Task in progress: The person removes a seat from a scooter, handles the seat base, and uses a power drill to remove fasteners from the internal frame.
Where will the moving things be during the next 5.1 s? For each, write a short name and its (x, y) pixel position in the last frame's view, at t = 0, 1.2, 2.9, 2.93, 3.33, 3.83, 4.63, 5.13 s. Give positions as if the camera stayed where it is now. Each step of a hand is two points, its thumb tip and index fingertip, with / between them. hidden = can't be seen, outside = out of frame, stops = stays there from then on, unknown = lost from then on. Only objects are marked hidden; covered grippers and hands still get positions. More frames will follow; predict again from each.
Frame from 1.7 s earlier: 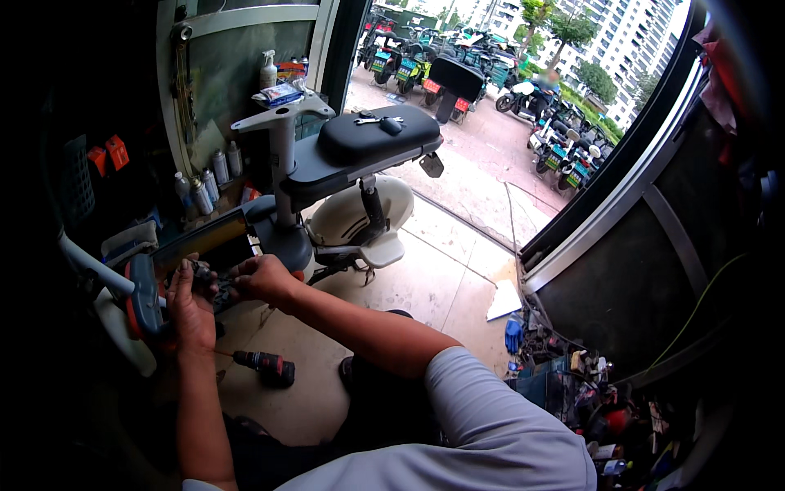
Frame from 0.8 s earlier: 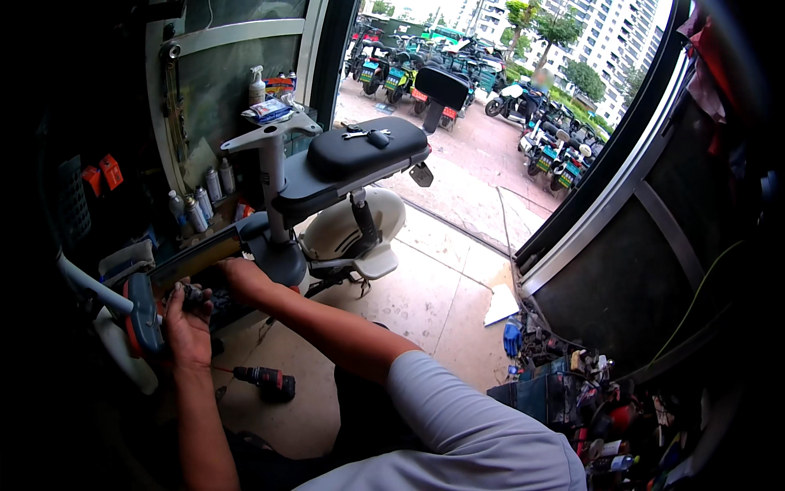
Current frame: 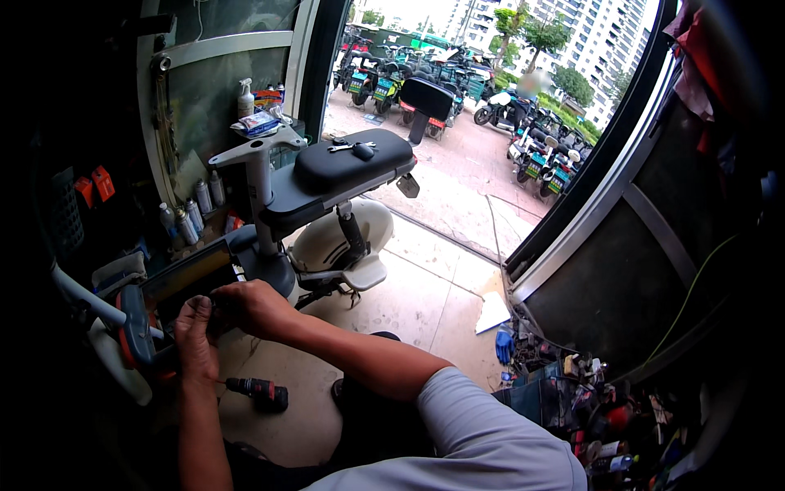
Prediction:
small metal lock cylinder: (211, 307) (233, 317) (232, 317) (232, 317) (232, 317) (232, 316) (235, 318) (236, 325)
left hand: (204, 302)/(205, 298) (225, 310)/(231, 310) (225, 311)/(229, 309) (225, 311)/(229, 309) (224, 312)/(229, 309) (225, 313)/(230, 307) (230, 315)/(235, 308) (239, 319)/(242, 310)
right hand: (221, 315)/(214, 296) (242, 316)/(243, 311) (241, 319)/(241, 312) (242, 319)/(241, 312) (242, 319)/(240, 312) (243, 318)/(240, 310) (241, 326)/(244, 315) (242, 329)/(240, 316)

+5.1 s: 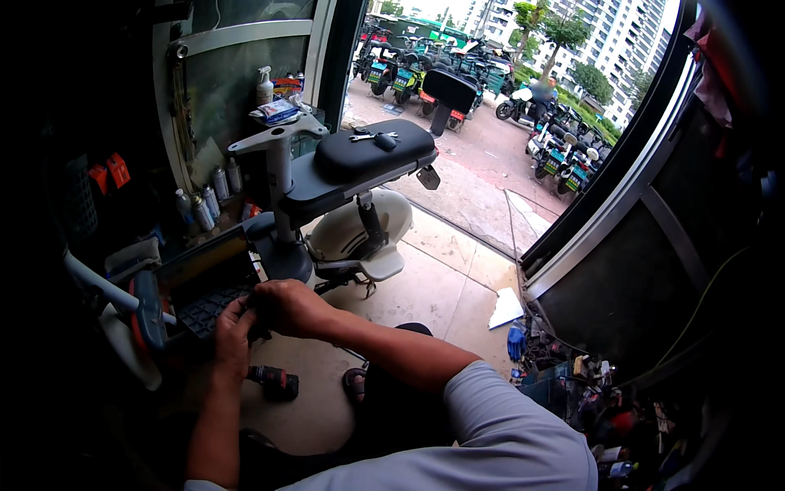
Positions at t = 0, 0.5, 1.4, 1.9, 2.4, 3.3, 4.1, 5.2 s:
keys with black fob: (383, 141) (383, 141) (383, 141) (383, 141) (383, 141) (380, 125) (272, 309) (279, 310)
left hand: (255, 307)/(259, 298) (245, 308)/(252, 307) (247, 303)/(251, 311) (236, 301)/(247, 316) (239, 296)/(252, 310) (236, 299)/(248, 312) (244, 301)/(251, 301) (271, 317)/(271, 314)
right hand: (259, 318)/(257, 304) (391, 170)/(505, 127) (412, 146)/(511, 131) (457, 146)/(530, 143) (394, 122)/(404, 100) (382, 120)/(379, 115) (277, 304)/(265, 300) (275, 313)/(271, 305)

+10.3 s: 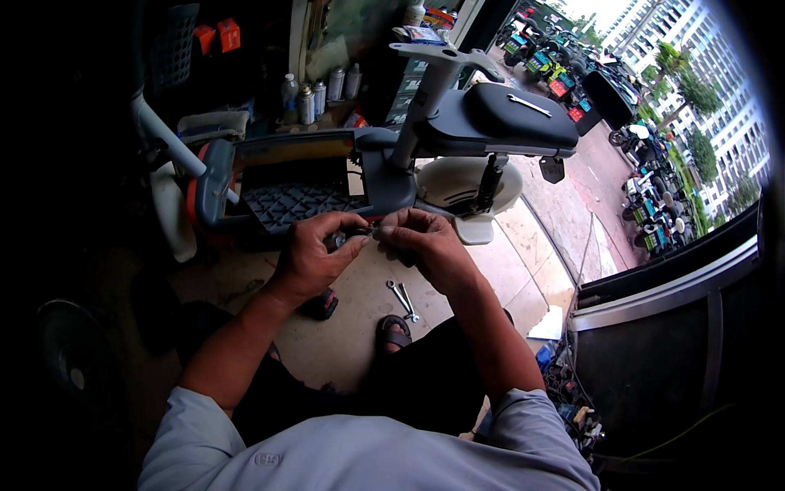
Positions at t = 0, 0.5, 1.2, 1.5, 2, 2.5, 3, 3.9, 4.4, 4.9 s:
small metal lock cylinder: (346, 237) (335, 237) (337, 239) (336, 243) (328, 240) (332, 243) (334, 240) (337, 247) stops
keys with black fob: (388, 239) (371, 243) (379, 265) (377, 268) (379, 273) (377, 273) (383, 277) (378, 276) stops
left hand: (359, 243)/(359, 227) (350, 239)/(351, 226) (347, 244)/(350, 234) (348, 249)/(352, 238) (345, 245)/(346, 238) (349, 246)/(351, 236) (347, 252)/(353, 241) stops
right hand: (387, 228)/(385, 226) (373, 248)/(365, 228) (371, 255)/(363, 243) (366, 258)/(362, 251) stops

